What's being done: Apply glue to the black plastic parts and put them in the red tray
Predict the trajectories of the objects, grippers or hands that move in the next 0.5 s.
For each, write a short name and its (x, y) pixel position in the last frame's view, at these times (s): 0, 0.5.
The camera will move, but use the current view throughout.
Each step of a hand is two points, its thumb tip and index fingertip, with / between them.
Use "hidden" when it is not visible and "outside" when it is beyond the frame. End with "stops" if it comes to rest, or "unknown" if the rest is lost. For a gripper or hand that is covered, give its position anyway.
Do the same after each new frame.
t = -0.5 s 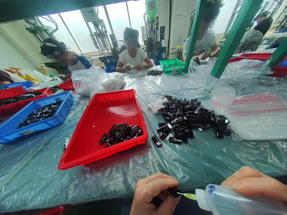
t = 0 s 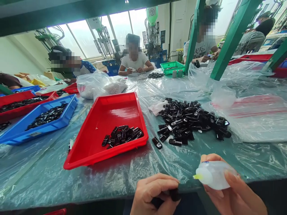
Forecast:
translucent glue bottle with yellow nozzle: (215, 175) (213, 158)
small black plastic part: (174, 194) (132, 153)
left hand: (174, 194)/(183, 188) (134, 154)/(136, 148)
right hand: (223, 169)/(209, 162) (223, 152)/(208, 151)

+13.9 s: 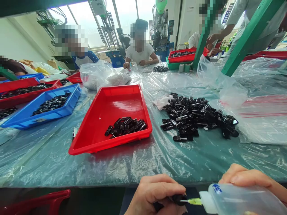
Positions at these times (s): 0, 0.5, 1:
small black plastic part: (178, 199) (139, 150) (117, 121)

